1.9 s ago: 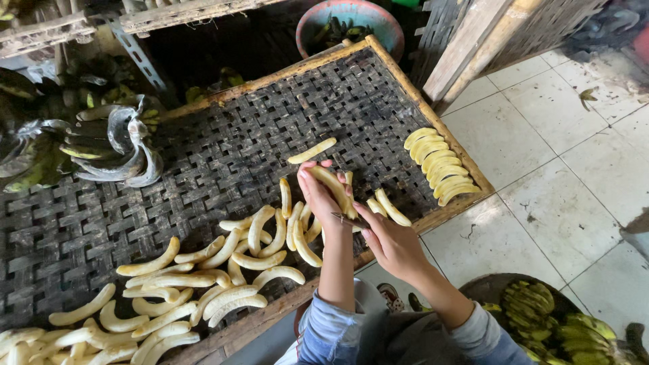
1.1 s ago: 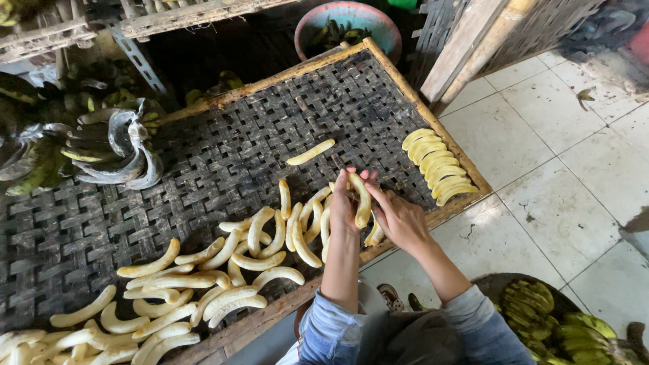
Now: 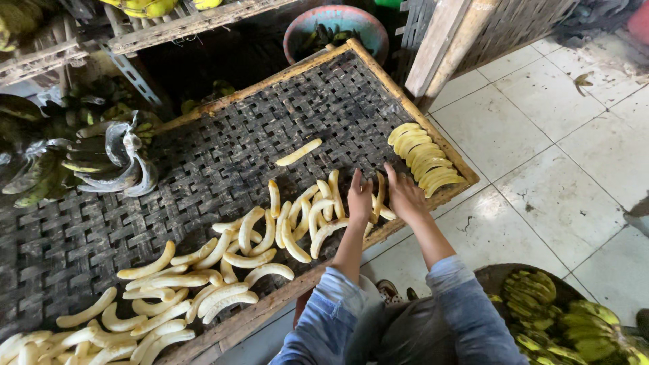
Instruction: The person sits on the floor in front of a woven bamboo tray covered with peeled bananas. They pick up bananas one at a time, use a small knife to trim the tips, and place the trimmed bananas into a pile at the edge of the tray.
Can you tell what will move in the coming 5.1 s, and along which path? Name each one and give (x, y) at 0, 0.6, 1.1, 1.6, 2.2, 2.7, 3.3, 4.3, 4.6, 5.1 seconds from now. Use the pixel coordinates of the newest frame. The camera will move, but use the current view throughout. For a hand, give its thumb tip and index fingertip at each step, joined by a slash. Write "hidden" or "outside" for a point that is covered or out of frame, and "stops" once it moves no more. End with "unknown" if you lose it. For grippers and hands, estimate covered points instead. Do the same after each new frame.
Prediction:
small knife with blue handle: (368, 176) (379, 170) (349, 185) (337, 229) hidden hidden (358, 180) (377, 181) (387, 175) (315, 206)
peeled banana: hidden (318, 196) (316, 187) (313, 197) (346, 198) (355, 206) (366, 203) hidden hidden hidden
peeled banana: hidden hidden hidden hidden (319, 236) (319, 236) (319, 236) (319, 236) (330, 228) (266, 188)
left hand: (367, 177)/(356, 166) (324, 211)/(312, 196) (295, 174)/(289, 157) (276, 188)/(287, 178) (316, 178)/(328, 173) (342, 177)/(353, 177) (358, 181)/(365, 177) (343, 211)/(331, 198) (343, 228)/(342, 218) (278, 185)/(289, 176)
right hand: (395, 189)/(388, 161) (389, 192)/(389, 157) (358, 203)/(355, 186) (355, 242)/(345, 216) (366, 220)/(359, 193) (369, 201)/(363, 181) (376, 190)/(376, 173) (383, 189)/(388, 165) (389, 186)/(397, 164) (329, 220)/(322, 204)

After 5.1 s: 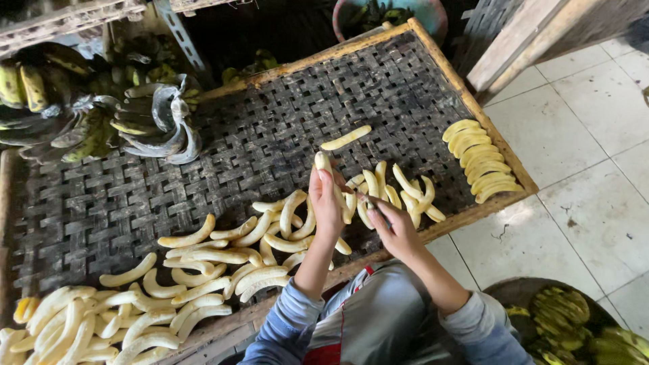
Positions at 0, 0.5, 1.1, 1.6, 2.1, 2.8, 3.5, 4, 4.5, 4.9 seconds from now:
small knife with blue handle: (358, 197) (341, 219) (338, 228) (392, 171) (396, 170) (411, 167) (424, 156) (423, 156) (409, 159) (424, 158)
peeled banana: (327, 176) (316, 178) (312, 190) (287, 155) (271, 131) stops
straight peeled banana: (346, 138) (346, 138) (346, 138) (346, 138) (349, 138) (312, 139) (285, 139) stops
peeled banana: hidden hidden hidden hidden hidden hidden (371, 177) (292, 147) (285, 161) (285, 161)
left hand: (324, 170)/(334, 162) (292, 172)/(282, 159) (279, 181)/(278, 169) (293, 128)/(292, 112) (344, 148)/(350, 126) (307, 147)/(306, 130) (386, 180)/(374, 167) (285, 138)/(270, 134) (380, 186)/(357, 168) (383, 197)/(368, 177)
right hand: (371, 213)/(365, 195) (357, 229)/(348, 203) (355, 237)/(344, 209) (400, 190)/(404, 170) (406, 184)/(413, 163) (417, 182)/(427, 161) (428, 171)/(442, 153) (426, 170)/(439, 152) (415, 172)/(427, 154) (426, 171)/(441, 154)

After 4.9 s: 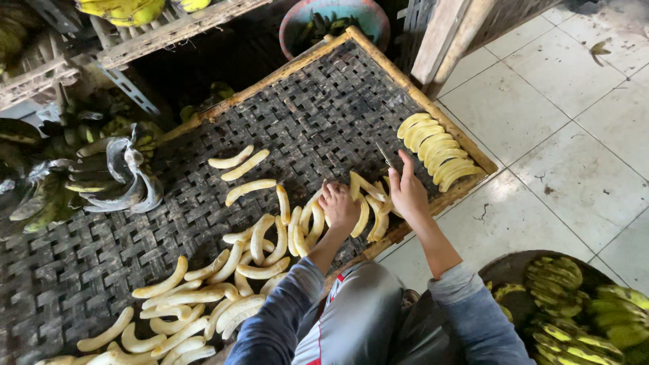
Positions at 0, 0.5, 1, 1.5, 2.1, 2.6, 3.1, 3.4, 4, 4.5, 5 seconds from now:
small knife with blue handle: (386, 158) (369, 166) (342, 212) (326, 228) (322, 209) (350, 189) (374, 173) (386, 164) (364, 170) (357, 172) (336, 221)
peeled banana: (354, 189) (346, 182) (313, 192) (302, 200) (321, 199) (337, 207) (364, 206) hidden hidden hidden hidden
peeled banana: hidden hidden hidden hidden hidden hidden (329, 223) (329, 217) (331, 205) (331, 197) (293, 195)
left hand: (360, 201)/(341, 185) (342, 184)/(329, 169) (290, 180)/(301, 167) (276, 189)/(283, 183) (302, 183)/(312, 180) (327, 187)/(331, 186) (356, 193)/(356, 183) (353, 200)/(332, 190) (336, 209)/(324, 201) (339, 196)/(333, 185) (264, 189)/(262, 176)
right hand: (391, 170)/(402, 150) (380, 178)/(376, 172) (354, 220)/(345, 198) (345, 234)/(331, 210) (342, 214)/(328, 191) (347, 201)/(335, 185) (370, 188)/(366, 170) (393, 175)/(399, 153) (372, 179)/(382, 157) (366, 184)/(373, 163) (349, 226)/(338, 203)

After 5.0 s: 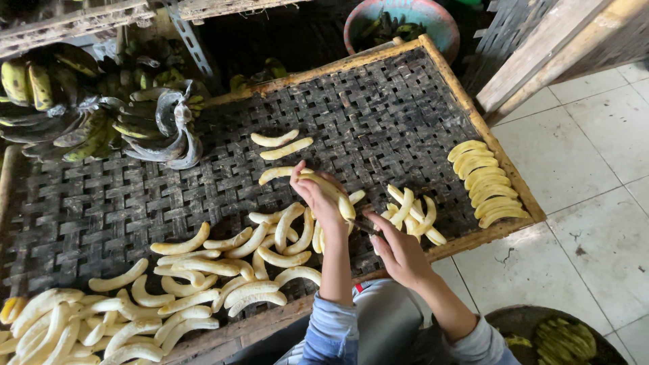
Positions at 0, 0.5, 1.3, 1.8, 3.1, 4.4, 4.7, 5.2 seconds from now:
small knife with blue handle: (365, 228) (355, 232) hidden hidden (383, 216) (356, 212) (361, 210) (392, 197)
peeled banana: (330, 191) (334, 198) (366, 212) (385, 217) hidden hidden hidden hidden
peeled banana: hidden hidden hidden (346, 226) (350, 206) (365, 218) (366, 222) (378, 222)
left hand: (302, 177)/(302, 164) (306, 182)/(315, 179) (355, 183)/(365, 184) (378, 192)/(392, 193) (321, 184)/(334, 186) (352, 191)/(358, 195) (363, 194)/(366, 197) (369, 194)/(383, 194)
right hand: (377, 237)/(372, 211) (369, 240)/(361, 215) (378, 212)/(375, 187) (402, 207)/(408, 189) (394, 221)/(374, 227) (377, 225)/(374, 200) (380, 224)/(377, 202) (394, 211)/(398, 197)

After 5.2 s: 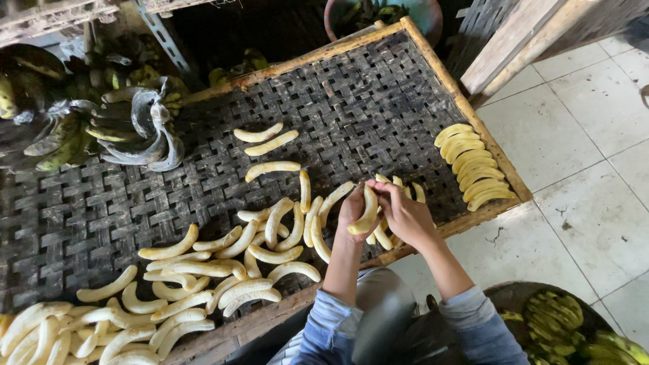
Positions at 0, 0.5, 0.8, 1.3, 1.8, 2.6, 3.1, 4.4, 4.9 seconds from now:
small knife with blue handle: (381, 185) (408, 171) (403, 170) (397, 172) (386, 174) (359, 222) (357, 229) hidden (417, 170)
peeled banana: (333, 199) (333, 199) (340, 197) (268, 130) (187, 148) stops
peeled banana with orange tip: (305, 191) (305, 191) (305, 191) (305, 191) (305, 181) (339, 197) (343, 193) (373, 209) hidden
left hand: (359, 184)/(372, 183) (344, 195)/(338, 174) (341, 200)/(343, 184) (277, 137)/(265, 128) (317, 177)/(300, 163) (316, 174)/(324, 171) (314, 175)/(328, 165) (367, 185)/(377, 181) (363, 190)/(351, 178)
right hand: (384, 200)/(388, 186) (413, 185)/(424, 165) (408, 185)/(420, 162) (402, 186)/(413, 163) (393, 189)/(403, 167) (374, 233)/(366, 208) (374, 237)/(364, 210) (388, 203)/(384, 184) (421, 187)/(430, 163)

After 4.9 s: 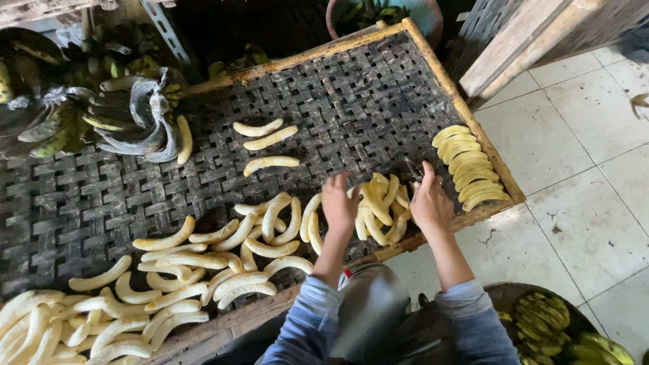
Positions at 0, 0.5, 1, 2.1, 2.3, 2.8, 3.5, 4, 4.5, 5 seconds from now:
small knife with blue handle: (414, 169) (392, 173) (387, 177) (361, 225) (361, 221) (384, 199) (410, 174) (394, 177) (347, 221) (353, 221)
peeled banana: (307, 215) (311, 217) (314, 191) (339, 192) (347, 196) (363, 202) hidden hidden hidden hidden
peeled banana: (314, 235) (314, 235) (314, 235) (314, 235) (314, 235) (314, 235) (322, 228) (325, 225) (331, 192) (344, 198)
left hand: (359, 189)/(348, 176) (323, 209)/(315, 193) (316, 182)/(310, 179) (314, 176)/(322, 169) (327, 175)/(335, 169) (352, 178)/(362, 176) (357, 194)/(345, 178) (330, 221)/(325, 211) (301, 171)/(307, 164) (314, 174)/(322, 175)
right hand: (417, 187)/(426, 163) (401, 188)/(410, 166) (395, 193)/(397, 176) (370, 235)/(364, 210) (370, 230)/(365, 204) (375, 215)/(372, 190) (411, 186)/(421, 161) (398, 190)/(410, 166) (362, 231)/(356, 207) (364, 231)/(360, 206)

